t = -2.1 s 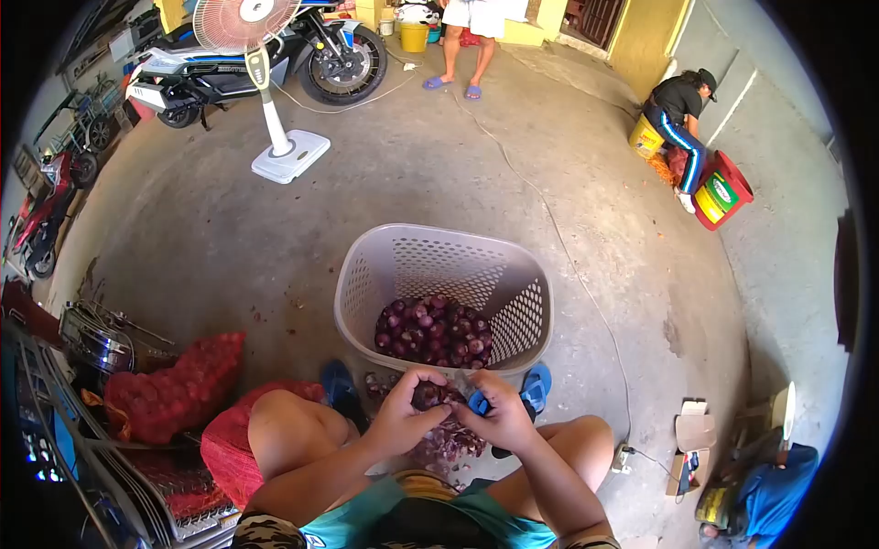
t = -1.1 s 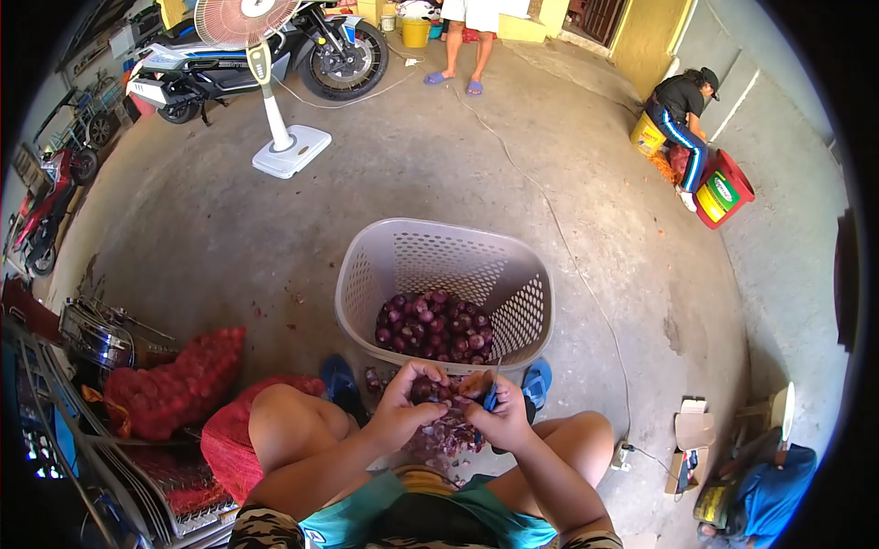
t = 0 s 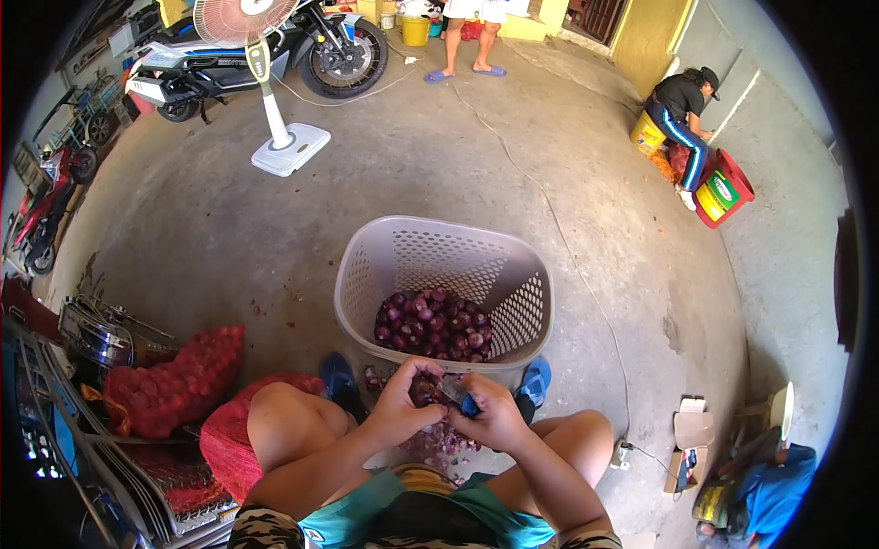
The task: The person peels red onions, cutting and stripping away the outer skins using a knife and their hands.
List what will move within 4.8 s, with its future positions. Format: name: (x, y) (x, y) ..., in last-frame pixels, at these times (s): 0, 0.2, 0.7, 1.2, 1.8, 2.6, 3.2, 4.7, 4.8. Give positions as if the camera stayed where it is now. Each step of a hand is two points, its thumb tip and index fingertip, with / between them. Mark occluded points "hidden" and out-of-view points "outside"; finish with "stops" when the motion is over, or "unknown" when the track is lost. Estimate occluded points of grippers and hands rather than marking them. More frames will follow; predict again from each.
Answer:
small dark red onion: (426, 388) (427, 393) (424, 385) (415, 371) (433, 340) (444, 347) (458, 378) (451, 355) (450, 352)
blue-handled knife: (461, 402) (460, 403) (473, 395) (464, 392) (487, 377) (482, 350) (492, 362) (507, 362) (506, 364)
left hand: (443, 410)/(439, 373) (443, 415)/(442, 377) (434, 407)/(435, 368) (422, 385)/(424, 355) (426, 356)/(440, 317) (451, 367)/(451, 323) (452, 398)/(455, 355) (446, 374)/(448, 326) (439, 365)/(441, 318)
right hand: (450, 413)/(458, 395) (452, 417)/(457, 400) (465, 410)/(473, 392) (462, 409)/(464, 388) (478, 393)/(482, 377) (465, 364)/(490, 358) (482, 372)/(498, 375) (484, 367)/(490, 354) (482, 369)/(488, 359)

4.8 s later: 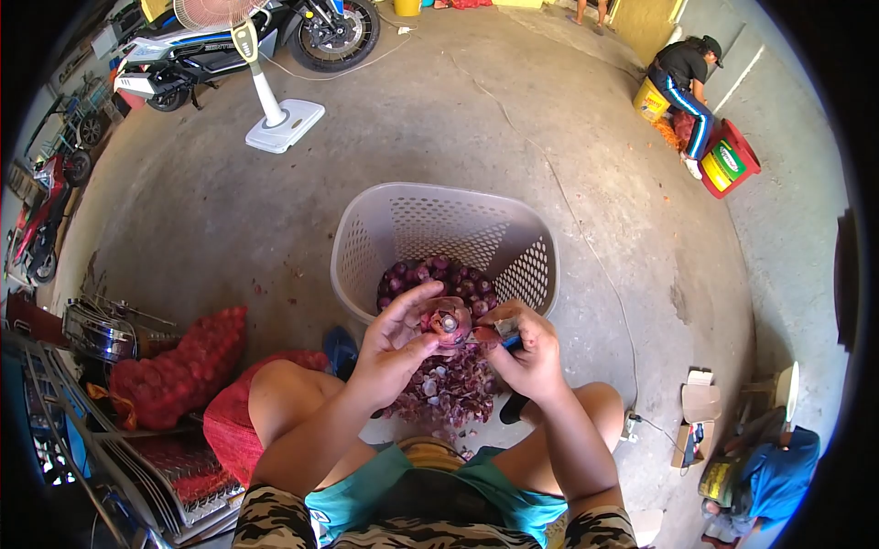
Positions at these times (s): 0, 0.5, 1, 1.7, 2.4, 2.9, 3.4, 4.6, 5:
small dark red onion: (446, 321) (436, 313) (441, 316) (452, 336) (452, 327) (454, 325) (468, 319) (448, 344) (451, 341)
blue-handled knife: (508, 334) (481, 357) (481, 352) (488, 333) (495, 325) (495, 324) (506, 320) (492, 351) (499, 347)
left hand: (435, 336)/(436, 284) (420, 327)/(424, 284) (430, 334)/(420, 308) (438, 351)/(430, 327) (439, 346)/(432, 329) (439, 341)/(426, 333) (460, 392)/(466, 377) (450, 360)/(445, 326) (453, 363)/(447, 329)
right hand: (482, 339)/(488, 328) (475, 375)/(486, 360) (471, 371)/(486, 348) (461, 356)/(462, 312) (454, 343)/(467, 312) (451, 342)/(473, 312) (470, 332)/(485, 299) (471, 346)/(462, 328) (477, 343)/(474, 332)

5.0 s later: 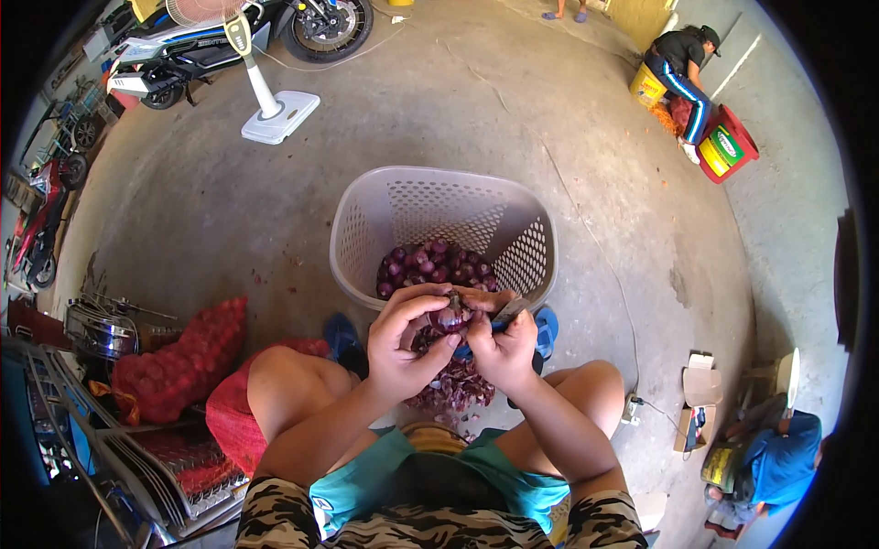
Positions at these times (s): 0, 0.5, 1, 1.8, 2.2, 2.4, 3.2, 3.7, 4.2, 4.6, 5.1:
small dark red onion: (450, 314) (449, 310) (437, 301) (422, 293) (413, 281) (418, 283) (442, 302) stops
blue-handled knife: (499, 320) (498, 313) (499, 301) (497, 304) (466, 341) (479, 308) (474, 301) (473, 308) (472, 310) (470, 312) (460, 305)
left hand: (452, 337)/(446, 301) (456, 329)/(445, 296) (438, 323)/(423, 283) (424, 303)/(419, 268) (407, 296)/(403, 252) (406, 293)/(412, 253) (424, 318)/(440, 274) (423, 318)/(437, 274) (428, 326)/(441, 283) (428, 326)/(442, 288) (430, 320)/(436, 276)
right hand: (476, 316)/(473, 304) (473, 307)/(474, 296) (465, 295)/(465, 279) (465, 311)/(465, 288) (460, 367)/(455, 330) (471, 332)/(474, 310) (465, 318)/(466, 291) (449, 338)/(468, 316) (445, 334)/(473, 318) (446, 332)/(465, 321) (447, 320)/(453, 320)

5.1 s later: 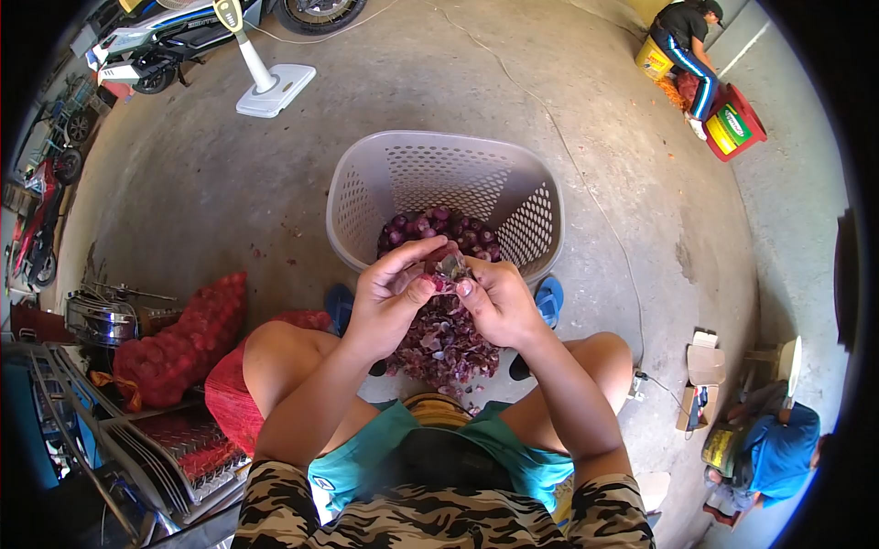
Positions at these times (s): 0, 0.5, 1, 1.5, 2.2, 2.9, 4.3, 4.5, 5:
small dark red onion: (442, 272) (439, 268) (419, 248) (414, 254) hidden hidden hidden hidden hidden
blue-handled knife: (463, 270) (463, 267) (453, 300) (465, 310) (468, 303) (466, 306) stops
left hand: (430, 286)/(436, 238) (444, 298)/(432, 244) (424, 273)/(401, 215) (424, 280)/(406, 226) (444, 270)/(436, 229) (246, 384)/(244, 373) (289, 420)/(311, 411) (311, 436)/(309, 427) (288, 406)/(290, 405)
right hand: (449, 286)/(455, 287) (452, 283)/(444, 285) (444, 315)/(454, 328) (462, 338)/(479, 310) (465, 329)/(486, 303) (464, 334)/(485, 304) (464, 331)/(482, 302) stops

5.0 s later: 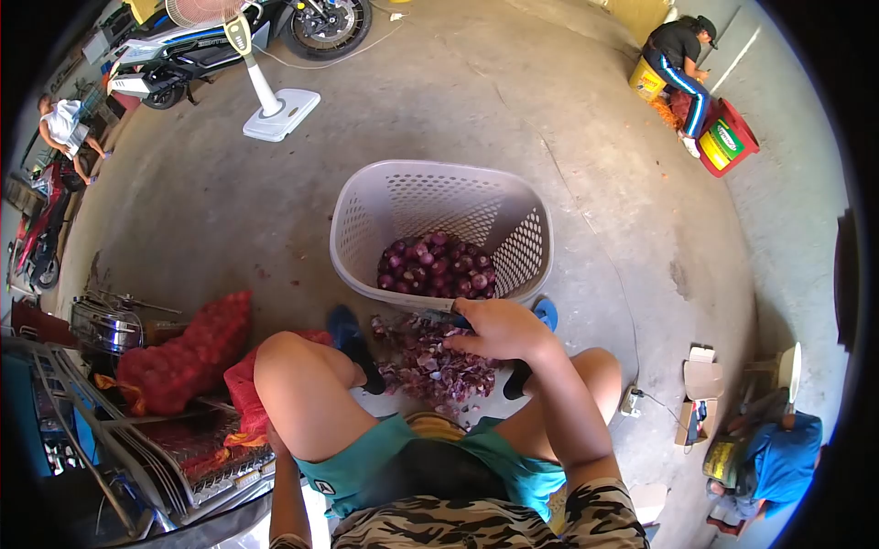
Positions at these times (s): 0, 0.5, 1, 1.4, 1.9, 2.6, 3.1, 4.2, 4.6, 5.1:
blue-handled knife: (452, 318) (451, 318) (453, 318) (456, 319) (457, 319) (452, 317) (457, 293) (468, 307) stops
large pinkish red onion: hidden hidden hidden hidden hidden (320, 428) (446, 344) (441, 331) (441, 324) (440, 317)
left hand: (289, 418)/(291, 418) (287, 423)/(287, 424) (292, 417)/(291, 418) (294, 417)/(292, 418) (297, 420)/(293, 420) (331, 449)/(338, 415) (437, 372)/(464, 337) (442, 354)/(452, 310) (433, 338)/(448, 298) (435, 329)/(450, 283)
right hand: (453, 343)/(466, 316) (452, 343)/(465, 316) (453, 343)/(466, 315) (453, 343)/(467, 315) (455, 342)/(468, 315) (453, 340)/(468, 314) (464, 314)/(472, 288) (471, 332)/(471, 311) (466, 341)/(464, 319) (452, 336)/(469, 316)

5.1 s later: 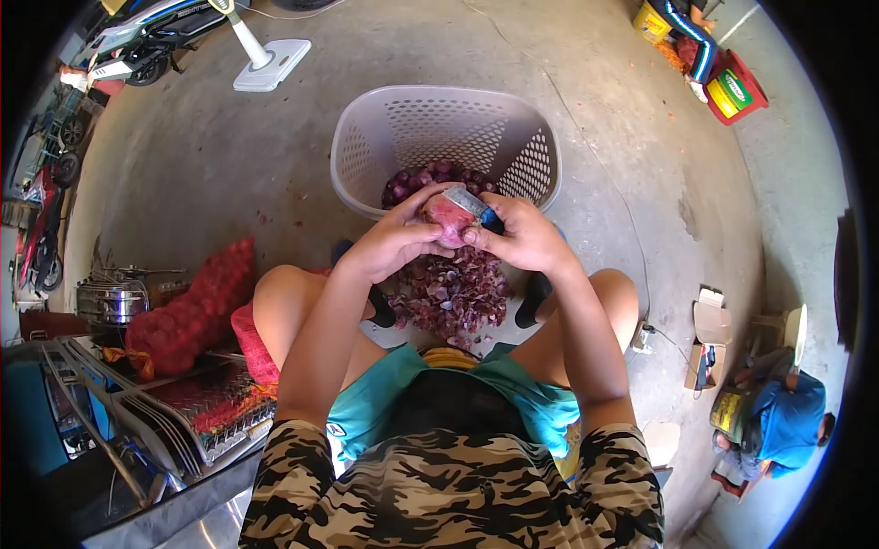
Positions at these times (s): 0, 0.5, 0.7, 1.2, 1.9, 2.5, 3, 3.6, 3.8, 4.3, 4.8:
blue-handled knife: (479, 210) (470, 209) (468, 213) (469, 201) (456, 205) (449, 199) (449, 197) (439, 245) (457, 248) (469, 203) (455, 198)
large pinkish red onion: (449, 218) (443, 216) (441, 217) (438, 207) (434, 205) (428, 199) (422, 197) (403, 189) (411, 190) (404, 179) (408, 182)
left hand: (444, 227)/(457, 185) (430, 204)/(450, 184) (424, 208)/(449, 184) (417, 195)/(438, 173) (416, 200)/(433, 172) (416, 198)/(425, 166) (430, 208)/(408, 170) (384, 186)/(390, 155) (394, 190)/(394, 157) (414, 187)/(402, 156) (420, 190)/(409, 162)
right hand: (462, 239)/(479, 220) (455, 235)/(475, 221) (453, 235)/(480, 224) (449, 227)/(475, 209) (447, 218)/(463, 222) (452, 206)/(447, 211) (446, 209)/(438, 220) (451, 251)/(456, 244) (457, 269)/(473, 247) (472, 219)/(480, 217) (460, 216)/(474, 209)

